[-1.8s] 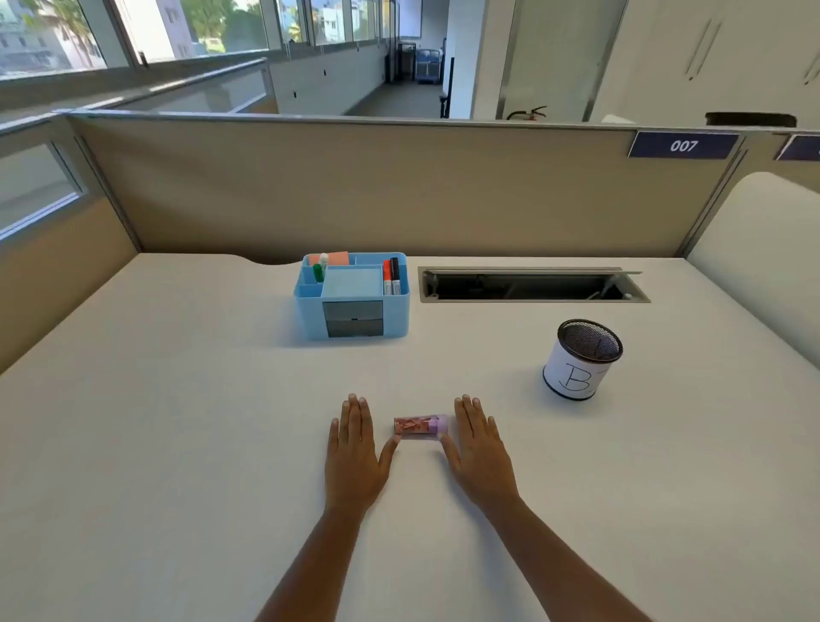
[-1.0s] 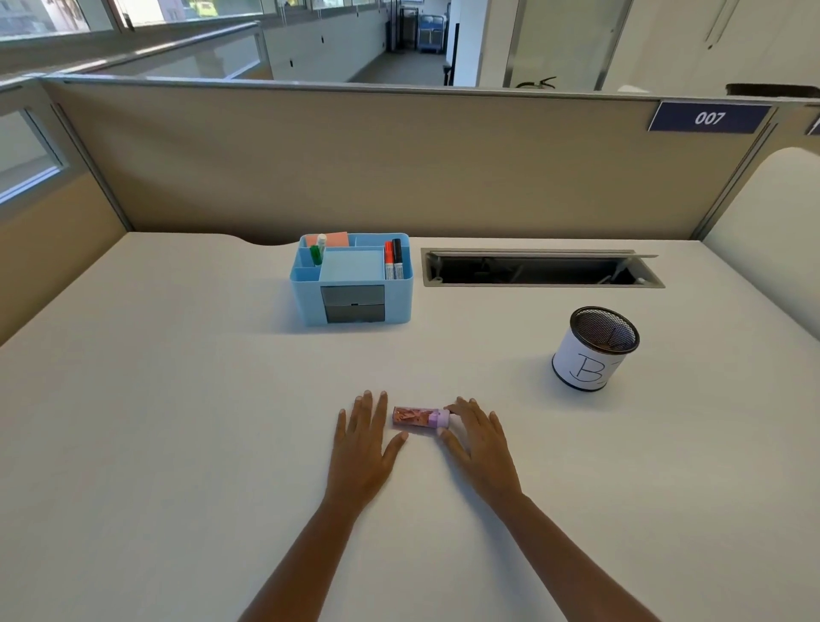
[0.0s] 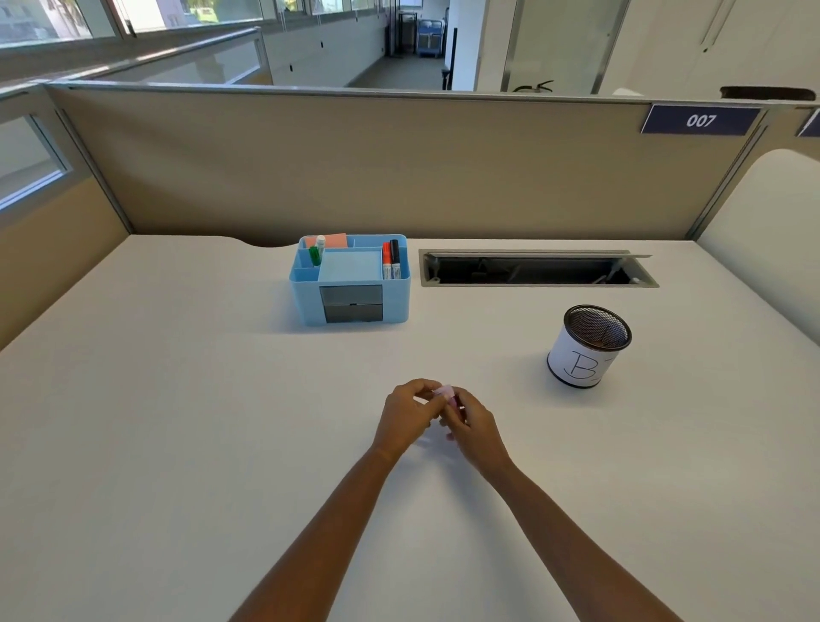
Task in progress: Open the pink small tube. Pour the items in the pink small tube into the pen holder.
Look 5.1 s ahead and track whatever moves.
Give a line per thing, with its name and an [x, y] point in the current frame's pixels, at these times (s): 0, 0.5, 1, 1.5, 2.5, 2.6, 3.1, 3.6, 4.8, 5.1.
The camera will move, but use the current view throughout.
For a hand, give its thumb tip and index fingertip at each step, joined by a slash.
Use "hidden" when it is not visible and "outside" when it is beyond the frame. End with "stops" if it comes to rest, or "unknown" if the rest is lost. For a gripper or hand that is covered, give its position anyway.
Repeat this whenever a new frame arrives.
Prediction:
small translucent pink tube: [452, 408] [455, 410] [463, 412] [477, 407] [636, 322] [634, 318] [625, 320] [627, 315] [628, 323] [629, 315]
small lilac tube lid: [445, 391] [448, 398] [425, 387] [424, 399] [421, 421] stops
bunch of small orange items: hidden hidden hidden [478, 410] [639, 325] [637, 322] [598, 342] stops
left hand: [449, 388]/[443, 385] [448, 389]/[445, 398] [432, 383]/[423, 371] [427, 408]/[429, 391] [583, 356]/[536, 313] [588, 361]/[538, 318] [613, 363]/[571, 319] [613, 363]/[570, 319] [597, 359]/[564, 323] [580, 351]/[549, 323]
right hand: [444, 396]/[435, 390] [439, 401]/[444, 401] [452, 418]/[450, 402] [467, 416]/[465, 388] [624, 329]/[631, 307] [623, 329]/[630, 309] [625, 323]/[620, 307] [623, 317]/[618, 305] [643, 322]/[636, 319] [633, 320]/[637, 320]

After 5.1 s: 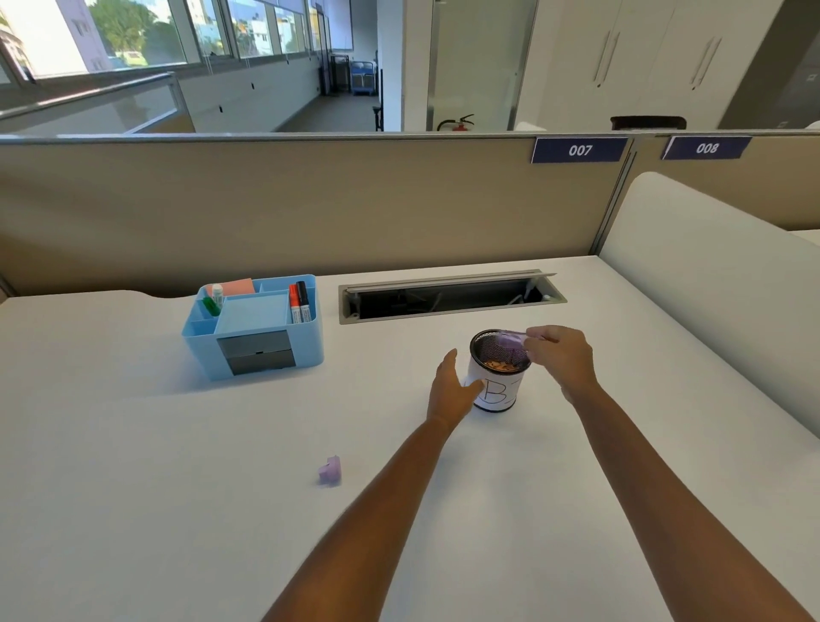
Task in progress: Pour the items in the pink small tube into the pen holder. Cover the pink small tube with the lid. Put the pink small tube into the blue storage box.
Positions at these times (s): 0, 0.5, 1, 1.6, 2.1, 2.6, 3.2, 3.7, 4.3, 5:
small translucent pink tube: [518, 339] [387, 371] [303, 404] [323, 425] [329, 420] [336, 421] [338, 425] [346, 432] [334, 409] [271, 330]
small lilac tube lid: [329, 472] [329, 472] [331, 469] [353, 410] [352, 413] [359, 414] [360, 416] [365, 421] [333, 392] [254, 329]
left hand: [483, 377]/[456, 351] [398, 370]/[400, 371] [310, 410]/[295, 406] [317, 435]/[313, 416] [317, 433]/[313, 411] [329, 434]/[324, 413] [330, 437]/[324, 418] [336, 446]/[330, 426] [336, 432]/[336, 417] [285, 424]/[257, 396]
right hand: [524, 342]/[529, 342] [405, 387]/[413, 371] [325, 487]/[331, 450] [348, 418]/[352, 397] [351, 423]/[348, 400] [356, 419]/[352, 401] [360, 406]/[358, 415] [367, 411]/[366, 422] [331, 421]/[335, 415] [270, 335]/[278, 312]

